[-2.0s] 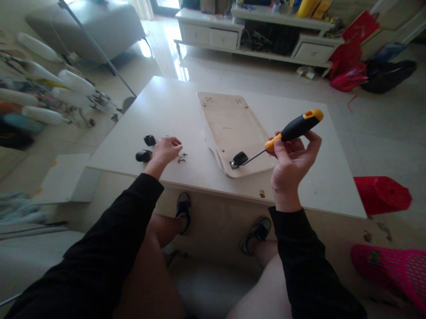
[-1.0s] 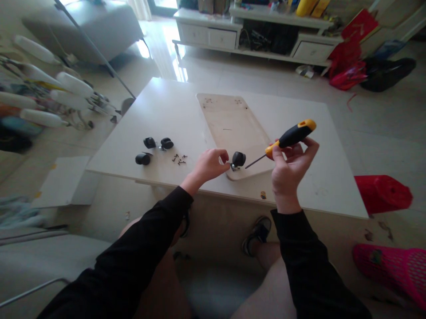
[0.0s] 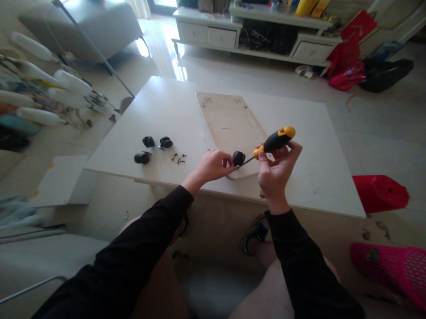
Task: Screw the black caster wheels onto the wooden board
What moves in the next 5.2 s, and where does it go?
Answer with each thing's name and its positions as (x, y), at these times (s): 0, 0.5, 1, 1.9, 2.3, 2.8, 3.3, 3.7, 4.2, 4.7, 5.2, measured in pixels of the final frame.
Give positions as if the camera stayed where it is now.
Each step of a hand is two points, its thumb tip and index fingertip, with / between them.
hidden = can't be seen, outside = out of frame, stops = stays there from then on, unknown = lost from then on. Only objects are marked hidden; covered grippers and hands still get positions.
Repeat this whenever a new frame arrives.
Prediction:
left hand: (230, 167)/(232, 168) (231, 169)/(234, 169) (233, 168)/(239, 158) (232, 166)/(235, 154) (233, 166)/(233, 154) (234, 167)/(237, 152) (239, 163)/(244, 156) (248, 160)/(251, 163) stops
right hand: (259, 152)/(278, 142) (259, 153)/(278, 142) (260, 155)/(274, 143) (256, 155)/(272, 144) (253, 156)/(270, 139) (254, 153)/(269, 143) (254, 153)/(268, 141) (257, 153)/(266, 138) (261, 148)/(273, 133) (263, 148)/(276, 134) (259, 148)/(277, 135)

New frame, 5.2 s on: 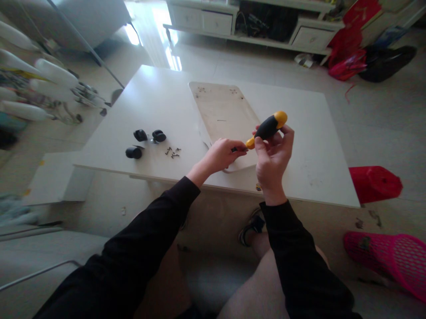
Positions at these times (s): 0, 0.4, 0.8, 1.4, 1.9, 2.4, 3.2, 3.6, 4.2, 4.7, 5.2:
yellow and black screwdriver: (264, 131) (262, 131) (268, 140) (262, 131) (264, 132) (264, 130) (275, 129) (272, 128) (268, 129) stops
left hand: (245, 152)/(246, 155) (246, 153)/(245, 154) (247, 155)/(246, 153) (247, 153)/(243, 153) (246, 154)/(244, 154) (244, 153)/(243, 153) (228, 163)/(229, 164) (229, 164)/(230, 167) (231, 161)/(230, 165) stops
right hand: (254, 139)/(273, 124) (252, 139)/(271, 125) (248, 139)/(270, 124) (245, 140)/(267, 129) (247, 140)/(268, 130) (249, 140)/(271, 128) (261, 138)/(283, 127) (258, 139)/(280, 127) (255, 140)/(276, 128) stops

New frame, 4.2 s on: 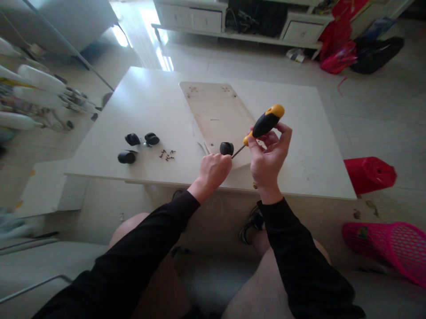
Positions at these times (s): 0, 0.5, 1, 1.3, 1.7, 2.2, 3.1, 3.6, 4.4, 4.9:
yellow and black screwdriver: (261, 127) (260, 126) (260, 126) (260, 126) (260, 126) (258, 127) (261, 126) (272, 123) (273, 126) (254, 129)
small dark screw: hidden hidden hidden hidden hidden hidden hidden (165, 149) (212, 146) (213, 145)
left hand: (226, 160)/(226, 165) (227, 160)/(227, 166) (226, 160)/(226, 166) (227, 159)/(226, 164) (225, 160)/(225, 166) (227, 159)/(225, 165) (231, 158)/(229, 160) (165, 147)/(164, 148) (210, 151)/(213, 153) (212, 153)/(215, 153)
right hand: (248, 138)/(269, 125) (247, 138)/(268, 126) (247, 138)/(267, 126) (248, 138)/(267, 126) (247, 138)/(267, 125) (246, 138)/(266, 126) (249, 138)/(268, 125) (257, 136)/(278, 125) (254, 136)/(284, 126) (236, 138)/(266, 129)

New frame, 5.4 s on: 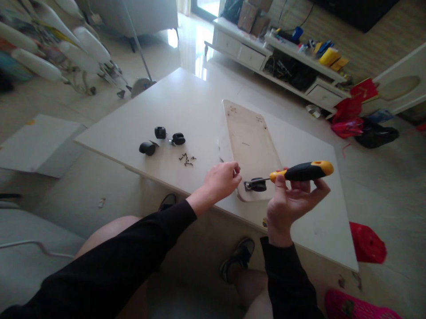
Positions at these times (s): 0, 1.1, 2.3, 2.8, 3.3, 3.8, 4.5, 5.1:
left hand: (237, 176)/(238, 177) (256, 180)/(262, 179) (263, 182)/(267, 182) (265, 181)/(267, 184) (265, 183)/(268, 184) (267, 182)/(269, 182) (263, 178)/(266, 180) (264, 180)/(264, 180)
right hand: (275, 175)/(308, 177) (277, 176)/(296, 166) (273, 170)/(300, 168) (275, 172)/(304, 170) stops

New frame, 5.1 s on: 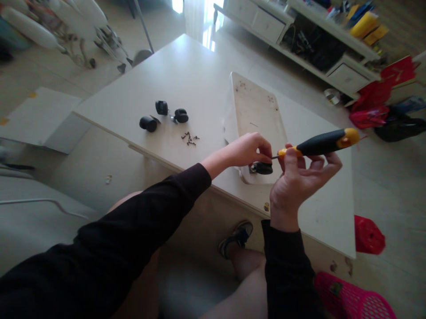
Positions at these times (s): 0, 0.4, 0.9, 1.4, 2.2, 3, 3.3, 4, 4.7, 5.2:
yellow and black screwdriver: (309, 146) (307, 145) (309, 147) (308, 145) (305, 147) (323, 152) (348, 159) (345, 157) stops
left hand: (270, 162)/(270, 162) (270, 162)/(273, 164) (270, 164)/(273, 165) (269, 165)/(271, 163) (270, 167)/(266, 161) (264, 164)/(265, 158) (246, 161)/(250, 161) (248, 163)/(250, 165) stops
right hand: (287, 152)/(321, 151) (290, 153)/(317, 148) (290, 155)/(318, 148) (289, 154)/(316, 149) (283, 151)/(314, 149) (297, 154)/(325, 153) (325, 157)/(359, 163) (324, 153)/(354, 158) (322, 153)/(348, 159) (321, 154)/(349, 159)

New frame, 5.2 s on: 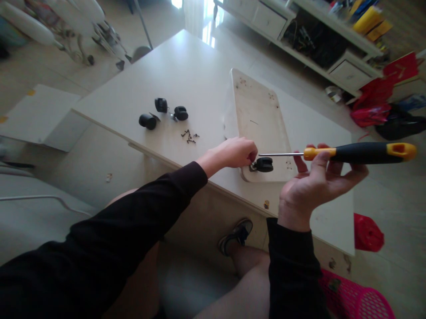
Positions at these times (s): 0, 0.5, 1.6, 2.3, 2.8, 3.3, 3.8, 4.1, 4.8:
yellow and black screwdriver: (343, 154) (343, 154) (341, 153) (329, 149) (319, 148) (316, 148) (303, 145) (303, 143) (313, 146)
small dark screw: hidden hidden hidden hidden (197, 134) (208, 125) (238, 136) (240, 138) (241, 139)
left hand: (247, 161)/(251, 165) (247, 163)/(253, 165) (247, 161)/(251, 164) (227, 130)/(230, 130) (194, 136)/(198, 134) (207, 129)/(208, 128) (234, 136)/(237, 137) (235, 137)/(238, 140) (236, 140)/(239, 142)
right hand: (322, 151)/(350, 157) (321, 152)/(352, 156) (318, 152)/(349, 157) (307, 150)/(336, 151) (298, 150)/(327, 152) (295, 150)/(323, 151) (283, 149)/(308, 147) (285, 149)/(307, 145) (295, 151)/(319, 147)

